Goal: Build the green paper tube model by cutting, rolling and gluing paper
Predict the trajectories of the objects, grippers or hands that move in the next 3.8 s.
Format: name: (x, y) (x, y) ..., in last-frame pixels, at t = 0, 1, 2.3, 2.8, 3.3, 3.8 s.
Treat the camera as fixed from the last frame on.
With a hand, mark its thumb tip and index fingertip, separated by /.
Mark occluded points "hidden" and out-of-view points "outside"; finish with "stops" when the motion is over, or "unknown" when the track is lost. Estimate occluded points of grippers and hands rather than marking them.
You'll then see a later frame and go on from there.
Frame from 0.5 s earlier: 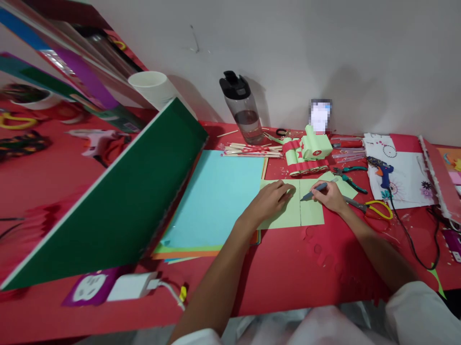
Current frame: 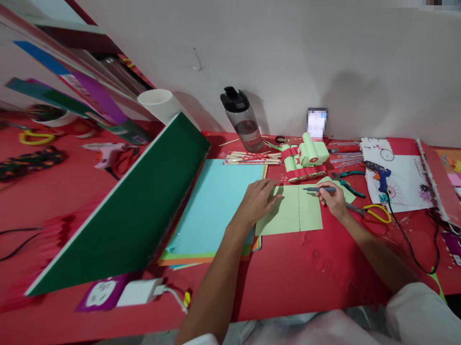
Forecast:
light green paper sheet: (290, 210) (294, 214) (292, 186) (268, 172) stops
left hand: (280, 195)/(281, 184) (283, 207)/(281, 198) unknown
right hand: (320, 188)/(316, 189) (321, 199)/(321, 195) (317, 197)/(314, 195) (363, 217)/(359, 207) (372, 218)/(361, 209) (371, 222)/(358, 212)

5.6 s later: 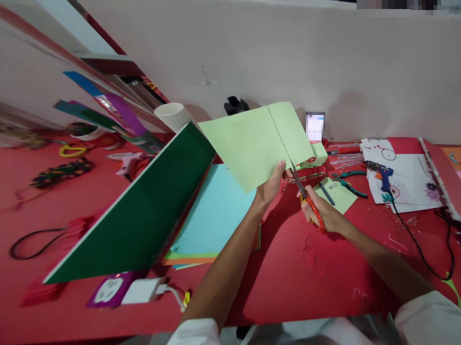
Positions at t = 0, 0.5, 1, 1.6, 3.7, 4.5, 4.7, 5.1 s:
light green paper sheet: (258, 144) (271, 150) (270, 149) (272, 150) (280, 153) (285, 154) stops
scissors with yellow and red handles: (305, 196) (308, 194) (310, 192) (310, 191) (313, 188) (315, 187) stops
left hand: (283, 159)/(290, 179) (292, 165)/(295, 185) (292, 165)/(296, 184) (292, 166)/(296, 185) (301, 169)/(302, 188) (305, 172)/(303, 191) unknown

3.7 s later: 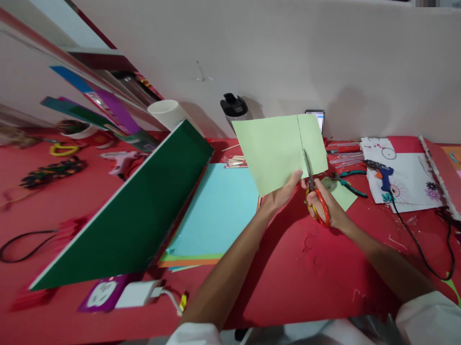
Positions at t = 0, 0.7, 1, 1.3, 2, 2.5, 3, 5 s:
light green paper sheet: (279, 151) (284, 153) (285, 153) (285, 153) (283, 151) (280, 149) (283, 149) (292, 155)

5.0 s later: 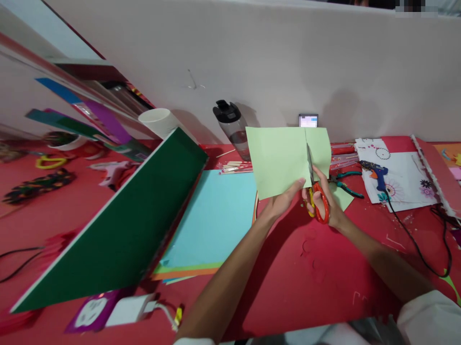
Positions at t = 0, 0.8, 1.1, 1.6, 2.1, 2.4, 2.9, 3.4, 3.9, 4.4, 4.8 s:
light green paper sheet: (286, 159) (289, 161) (289, 161) (293, 163) (293, 164) (290, 166) (281, 193) (286, 213) (283, 217) stops
scissors with yellow and red handles: (314, 186) (317, 186) (317, 186) (320, 183) (320, 184) (322, 182) (316, 192) (317, 198) (315, 201) stops
left hand: (307, 177)/(303, 198) (311, 179)/(309, 202) (311, 179)/(308, 202) (315, 182)/(309, 206) (314, 182)/(309, 206) (291, 205)/(291, 194) (264, 168)/(278, 162) (283, 187)/(291, 174) (282, 190)/(292, 176) (283, 191)/(293, 176) (286, 192)/(294, 179)
right hand: (314, 192)/(309, 167) (314, 188)/(310, 168) (314, 189)/(311, 167) (318, 188)/(313, 166) (317, 186)/(314, 167) (317, 185)/(314, 164) (314, 202)/(303, 182) (316, 208)/(302, 190) (316, 216)/(300, 192) (313, 216)/(299, 191) (309, 215)/(297, 194)

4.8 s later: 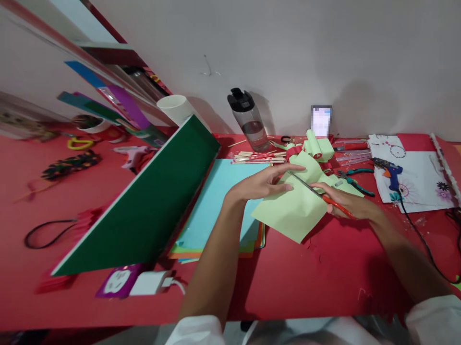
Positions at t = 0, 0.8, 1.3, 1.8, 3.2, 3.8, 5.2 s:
light green paper sheet: (292, 206) (291, 212) (294, 203) (292, 214) (295, 214) (298, 215) (300, 221)
left hand: (297, 185)/(305, 172) (296, 186)/(304, 172) (295, 182)/(303, 173) (299, 188)/(308, 176) (301, 191)/(311, 176) (303, 191)/(311, 175) (301, 193)/(309, 182)
right hand: (320, 209)/(307, 188) (317, 208)/(308, 188) (319, 208)/(309, 190) (318, 216)/(309, 193) (317, 214)/(308, 193) (315, 210)/(308, 194) (313, 212)/(306, 199)

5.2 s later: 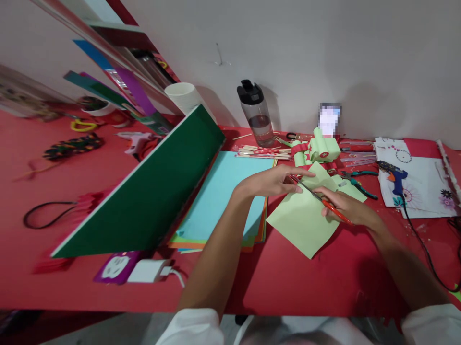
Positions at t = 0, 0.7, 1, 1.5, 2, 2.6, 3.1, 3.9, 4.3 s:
light green paper sheet: (303, 219) (295, 214) (288, 203) (288, 210) (283, 212) (298, 211) (316, 203) (326, 196) (327, 194)
small light green paper strip: hidden (311, 171) (304, 168) (314, 182) (327, 200) (338, 228) stops
scissors with yellow and red handles: (323, 200) (335, 197) (356, 210) (353, 217) (365, 225) stops
left hand: (306, 191)/(314, 181) (298, 186)/(308, 171) (288, 179)/(299, 167) (294, 185)/(302, 180) (293, 183)/(301, 176) (312, 185)/(311, 177) (313, 184)/(317, 180) (324, 183)/(327, 173) (325, 176)/(327, 170)
right hand: (316, 211)/(310, 198) (329, 211)/(323, 200) (353, 221)/(350, 211) (343, 203)/(339, 193) (328, 200)/(322, 184) (317, 199)/(314, 198) (325, 189)/(320, 181) (333, 184)/(330, 174) (335, 182)/(331, 169)

